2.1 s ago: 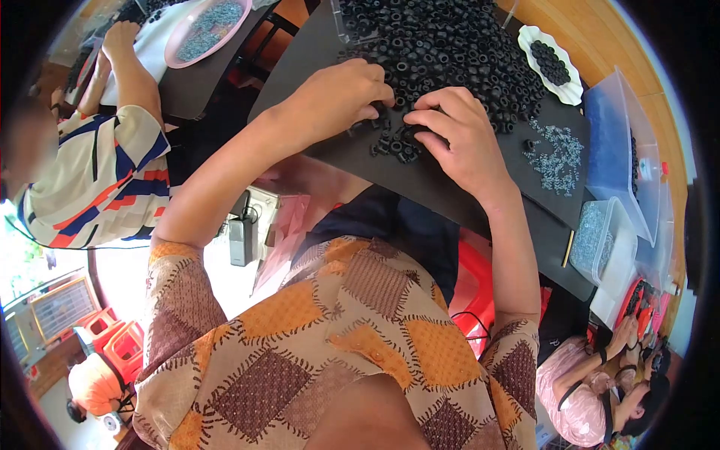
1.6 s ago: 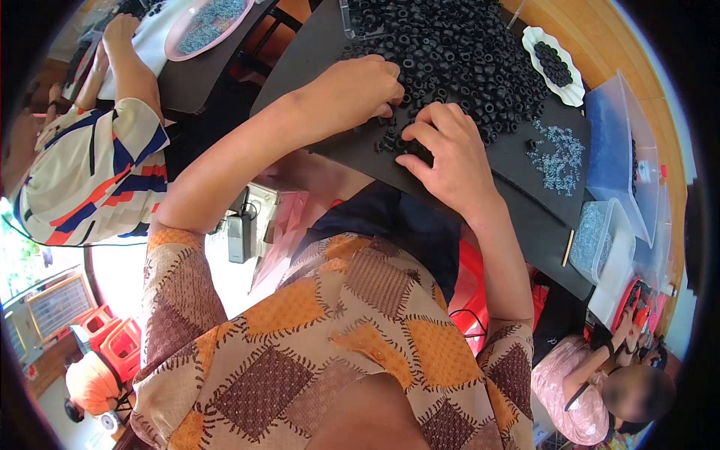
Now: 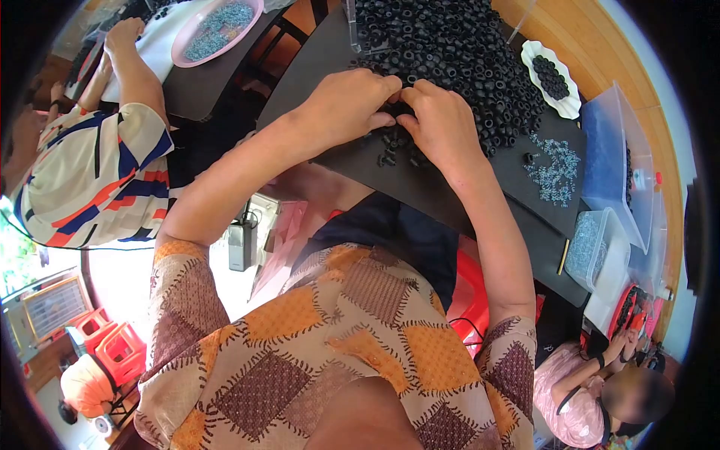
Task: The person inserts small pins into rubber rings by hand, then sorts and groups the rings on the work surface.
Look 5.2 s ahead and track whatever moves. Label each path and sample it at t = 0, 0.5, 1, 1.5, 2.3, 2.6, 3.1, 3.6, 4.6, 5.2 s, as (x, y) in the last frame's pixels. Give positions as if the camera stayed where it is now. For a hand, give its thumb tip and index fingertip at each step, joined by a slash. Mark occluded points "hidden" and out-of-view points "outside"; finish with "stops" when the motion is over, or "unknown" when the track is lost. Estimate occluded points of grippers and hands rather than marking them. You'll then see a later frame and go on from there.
bunch of black rubber rings: hidden (382, 96) (474, 88) hidden hidden hidden hidden hidden hidden hidden
bunch of black rubber rings: hidden (396, 112) (511, 84) hidden hidden hidden hidden hidden hidden hidden
bunch of black rubber rings: hidden hidden hidden hidden hidden hidden hidden (361, 120) (513, 86) hidden
left hand: (385, 118)/(387, 98) (386, 107)/(386, 88) (468, 94)/(474, 76) (376, 106)/(379, 92) (468, 81)/(479, 67) (427, 44)/(439, 21) (352, 122)/(345, 76) (341, 141)/(345, 105) (351, 123)/(357, 105) (351, 117)/(355, 102)
right hand: (404, 118)/(402, 99) (402, 119)/(400, 102) (506, 87)/(512, 74) (411, 126)/(419, 110) (507, 90)/(511, 85) (503, 111)/(507, 96) (397, 154)/(401, 133) (362, 132)/(362, 111) (506, 89)/(512, 77) (518, 103)/(524, 88)

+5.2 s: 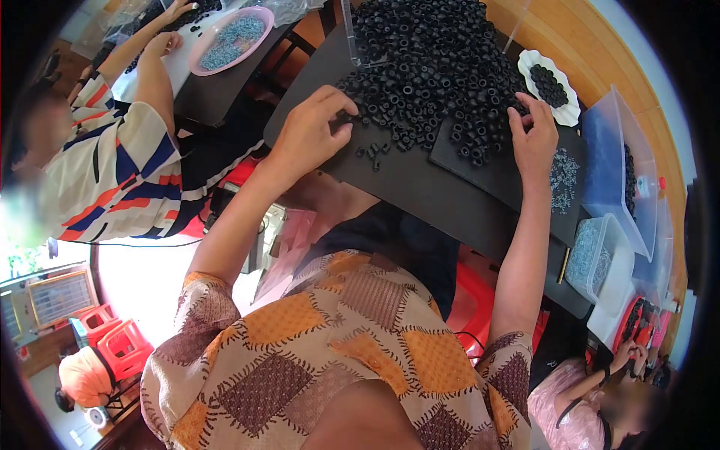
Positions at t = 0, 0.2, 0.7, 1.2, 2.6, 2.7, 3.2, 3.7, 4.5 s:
bunch of black rubber rings: (340, 119) (343, 99) (499, 74) hidden hidden hidden hidden hidden hidden
bunch of black rubber rings: hidden hidden hidden hidden hidden hidden (376, 95) (428, 78) hidden
left hand: (347, 126)/(350, 111) (357, 106)/(359, 89) (501, 85)/(508, 76) (350, 42)/(355, 27) (351, 93)/(363, 77) (345, 91)/(359, 77) (354, 103)/(364, 91) (355, 106)/(366, 91) (362, 109)/(372, 94)
right hand: (511, 109)/(517, 94) (513, 107)/(518, 94) (530, 111)/(534, 102) (518, 102)/(527, 89) (508, 100)/(515, 83) (473, 103)/(473, 83) (383, 100)/(377, 90) (425, 81)/(428, 67) (404, 106)/(392, 87)

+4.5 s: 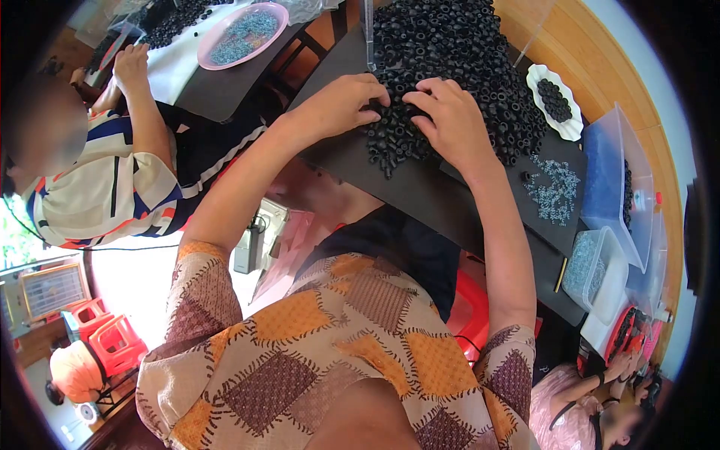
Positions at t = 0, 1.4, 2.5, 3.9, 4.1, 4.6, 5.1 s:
bunch of black rubber rings: hidden hidden (422, 102) (451, 94) (498, 96) hidden hidden
left hand: (376, 116)/(386, 102) (368, 87)/(377, 75) (375, 102)/(382, 89) (356, 70)/(361, 58) (360, 80)/(360, 65) (363, 98)/(367, 76) (367, 109)/(368, 81)
right hand: (418, 117)/(408, 97) (415, 106)/(408, 93) (424, 107)/(418, 95) (449, 96)/(446, 83) (492, 97)/(492, 86) (443, 129)/(430, 117) (436, 123)/(429, 110)

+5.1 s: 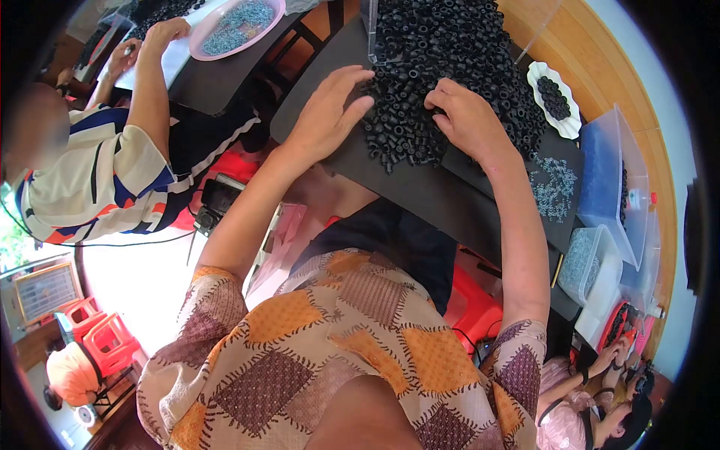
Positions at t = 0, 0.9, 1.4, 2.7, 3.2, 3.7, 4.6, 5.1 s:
left hand: (370, 102)/(370, 73) (269, 271)/(459, 166) outside outside outside/(429, 447) (198, 323)/outside unknown
right hand: (438, 118)/(432, 104) (472, 102)/(474, 88) (513, 101)/(518, 92) (512, 105)/(515, 97) (516, 109)/(517, 102) (513, 107)/(517, 97) (455, 104)/(456, 94) (443, 108)/(451, 98)

